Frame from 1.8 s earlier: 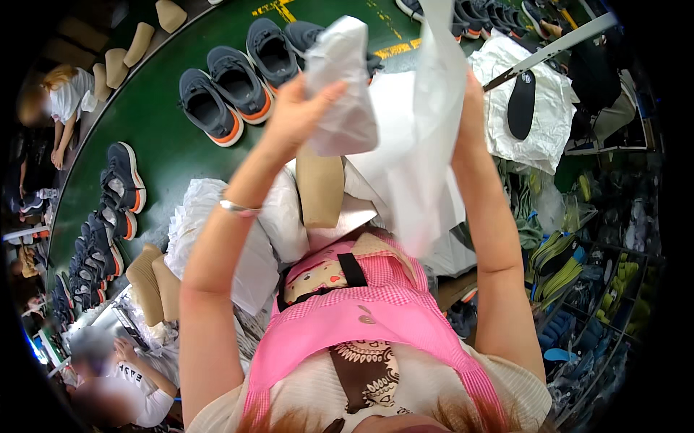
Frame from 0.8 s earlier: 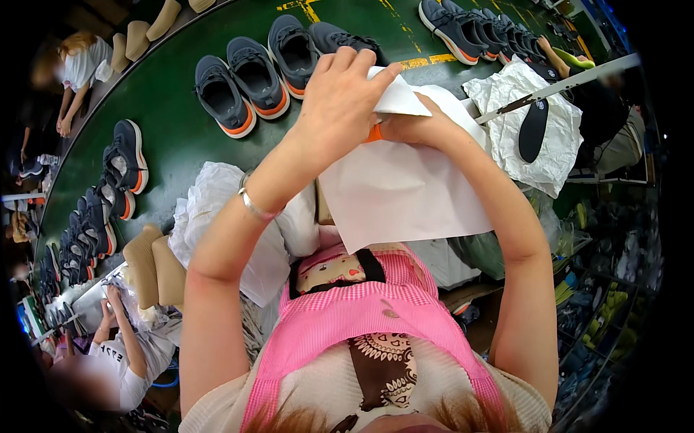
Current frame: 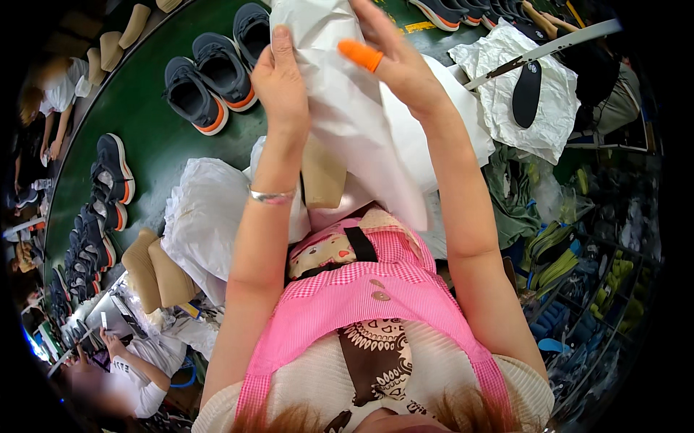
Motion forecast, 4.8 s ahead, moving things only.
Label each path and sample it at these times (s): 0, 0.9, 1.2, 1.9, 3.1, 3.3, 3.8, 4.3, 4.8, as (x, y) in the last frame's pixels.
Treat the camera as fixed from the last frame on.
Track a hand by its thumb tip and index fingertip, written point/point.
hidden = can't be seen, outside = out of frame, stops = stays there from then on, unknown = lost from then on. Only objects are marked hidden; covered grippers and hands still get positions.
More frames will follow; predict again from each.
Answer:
white paper sheet: (342, 97) (287, 78) (283, 57) (258, 63) (307, 36) (320, 44) (234, 135) (225, 107) (198, 123)
gray sneaker with orange heel: (196, 96) (196, 96) (196, 96) (196, 96) (196, 96) (196, 96) (196, 96) (178, 122) (167, 119)
left hand: (295, 27)/(315, 39) (218, 53)/(244, 34) (228, 59)/(254, 43) (289, 74)/(286, 77) (277, 42)/(302, 36) (295, 61)/(267, 55) (194, 107)/(204, 116) (178, 103)/(172, 92) (187, 116)/(185, 102)
right hand: (343, 40)/(359, 0) (338, 111)/(346, 56) (350, 70)/(345, 35) (371, 54)/(329, 56) (315, 77)/(367, 32) (335, 70)/(373, 46) (242, 143)/(251, 96) (237, 109)/(250, 78) (207, 120)/(210, 90)

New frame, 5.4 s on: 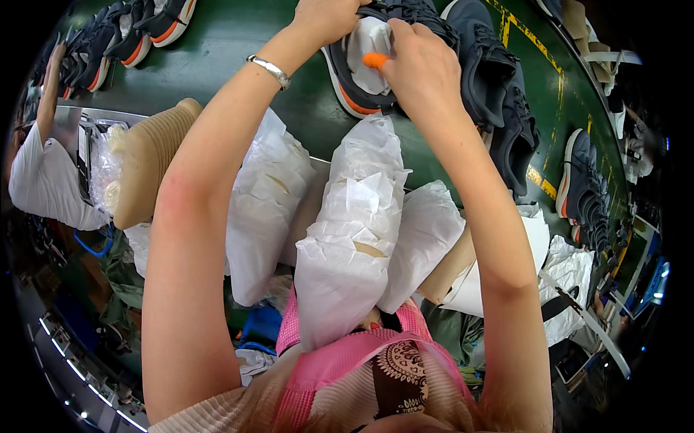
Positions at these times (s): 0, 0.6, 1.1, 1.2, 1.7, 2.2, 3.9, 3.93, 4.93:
white paper sheet: (367, 52) (345, 41) hidden hidden hidden hidden (308, 33) stops
tissue-covered shoe insert: hidden hidden hidden hidden hidden hidden (390, 259) (388, 254) (501, 334)
gray sneaker with orange heel: (356, 70) (350, 64) (353, 66) (354, 62) (369, 61) stops
gray sneaker with orange heel: (418, 16) (418, 16) (418, 16) (418, 16) (413, 62) (408, 60) (514, 152) stops
left hand: (350, 10)/outside (345, 25)/outside (347, 36)/(321, 15) (342, 36)/(317, 14) (400, 9)/(398, 0) outside (376, 201)/(394, 169) (370, 195)/(386, 163) (421, 206)/(409, 142)
right hand: (369, 53)/(392, 32) (363, 40)/(377, 30) (366, 25)/(375, 20) (375, 21)/(377, 14) (437, 16)/(434, 6) outside (335, 288)/(357, 276) (340, 287)/(360, 275) (562, 296)/(558, 256)

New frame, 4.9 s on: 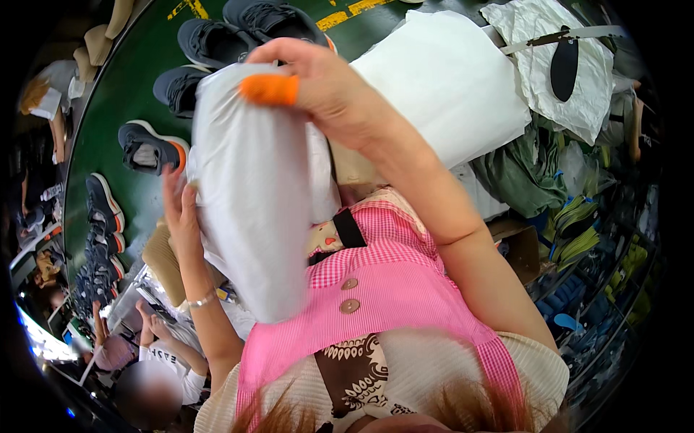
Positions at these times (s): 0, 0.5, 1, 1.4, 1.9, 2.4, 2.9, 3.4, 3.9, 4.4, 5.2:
white paper sheet: (445, 87) (445, 83) (457, 80) (260, 56) (256, 81) (215, 55) (253, 82) (205, 43) (176, 20) (236, 14) (190, 55)
tissue-covered shoe insert: (252, 189) (271, 134) (322, 30) hidden hidden hidden hidden hidden hidden hidden hidden
left hand: (172, 186)/(171, 161) (245, 142)/(256, 130) (321, 29)/(324, 31) (267, 24)/(286, 7) (193, 38)/(209, 22) (164, 30)/(193, 11) (184, 58)/(231, 20) (152, 49)/(186, 23) (149, 33)/outside (178, 33)/outside (188, 54)/(209, 37)
right hand: (236, 101)/(237, 80) (404, 84)/(412, 75) (465, 23)/(452, 13) (255, 17)/outside (272, 49)/(289, 3) (251, 48)/outside (275, 6)/(249, 43) (273, 23)/outside (306, 37)/(268, 29) (349, 27)/(278, 13) (265, 65)/(269, 31)

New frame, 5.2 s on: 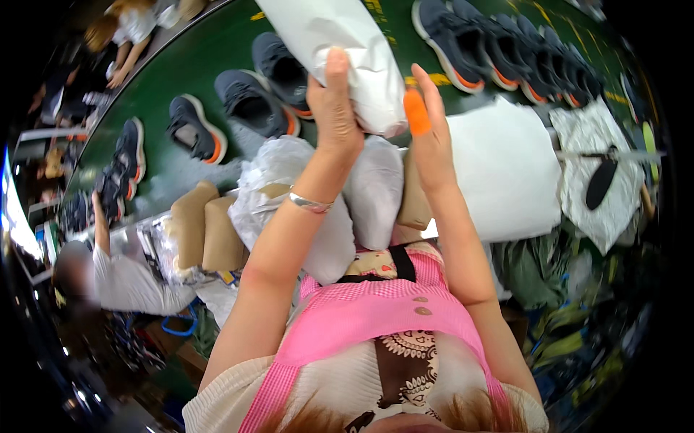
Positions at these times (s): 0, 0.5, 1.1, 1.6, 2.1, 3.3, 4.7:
white paper sheet: (342, 54) (256, 90) (232, 115) (225, 121) hidden (225, 108) (225, 108)
gray sneaker with orange heel: (255, 104) (255, 104) (258, 104) (268, 124) (267, 125) (242, 105) (242, 105)
left hand: (340, 53)/(350, 47) (264, 77)/(292, 85) (243, 96)/(244, 83) (232, 107)/(233, 99) (237, 108)/(238, 93) (224, 107)/(214, 101) (250, 201)/(254, 189)
right hand: (399, 101)/(404, 72) (296, 116)/(315, 75) (266, 112)/(290, 89) (250, 126)/(252, 100) (253, 116)/(250, 92) (285, 104)/(288, 94) (253, 218)/(251, 210)

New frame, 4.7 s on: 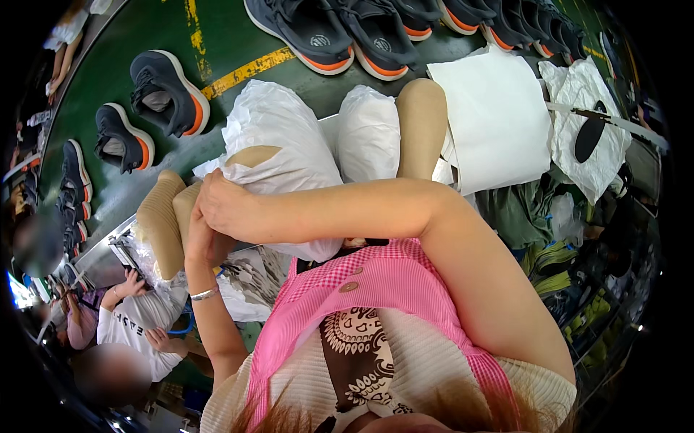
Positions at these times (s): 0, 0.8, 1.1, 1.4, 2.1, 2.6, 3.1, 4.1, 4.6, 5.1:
white paper sheet: (490, 119) (490, 119) (498, 119) (504, 116) (495, 134) (529, 126) (531, 121) (466, 134) (481, 119) (490, 115)
tissue-covered shoe insert: hidden (216, 236) (326, 150) (466, 114) (495, 99) (518, 88) (531, 36) hidden hidden hidden
left hand: (207, 199)/(209, 181) (160, 239)/(161, 208) (248, 138)/(248, 104) (451, 62)/(432, 48) (516, 70)/(488, 54) (543, 75)/(529, 59) (532, 50)/(528, 49) (482, 34)/(487, 44) (480, 27)/(488, 32) (461, 7)/(479, 17)
right hand: (214, 214)/(211, 205) (417, 85)/(417, 63) (464, 111)/(469, 107) (464, 111)/(470, 110) (477, 108)/(474, 107) (559, 108)/(555, 100) (567, 60)/(560, 49) (477, 73)/(524, 25) (502, 47)/(516, 24) (473, 54)/(495, 17)

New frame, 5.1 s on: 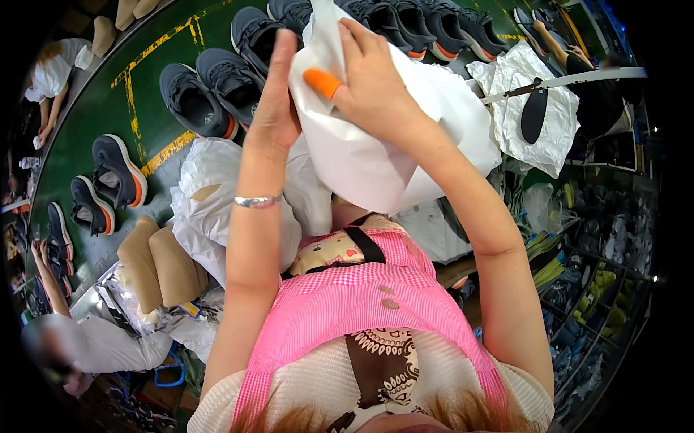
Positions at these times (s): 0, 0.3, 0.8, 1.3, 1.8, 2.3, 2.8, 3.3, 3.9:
white paper sheet: (358, 124) (347, 113) (343, 100) (362, 66) (353, 126) (346, 118) (328, 129) (339, 94) (315, 48)
left hand: (291, 37)/(327, 35) (298, 48)/(312, 44) (309, 25)/(325, 28) (330, 52)/(300, 36) (324, 43)/(321, 44) (321, 45)/(326, 49) (283, 68)/(338, 38) (272, 21)/(286, 18) (262, 19)/(278, 6)
right hand: (318, 73)/(334, 28) (346, 99)/(362, 47) (362, 122)/(376, 58) (372, 108)/(407, 68) (375, 50)/(372, 17) (379, 70)/(346, 71) (371, 100)/(336, 102) (390, 141)/(386, 91) (386, 112)/(377, 80)

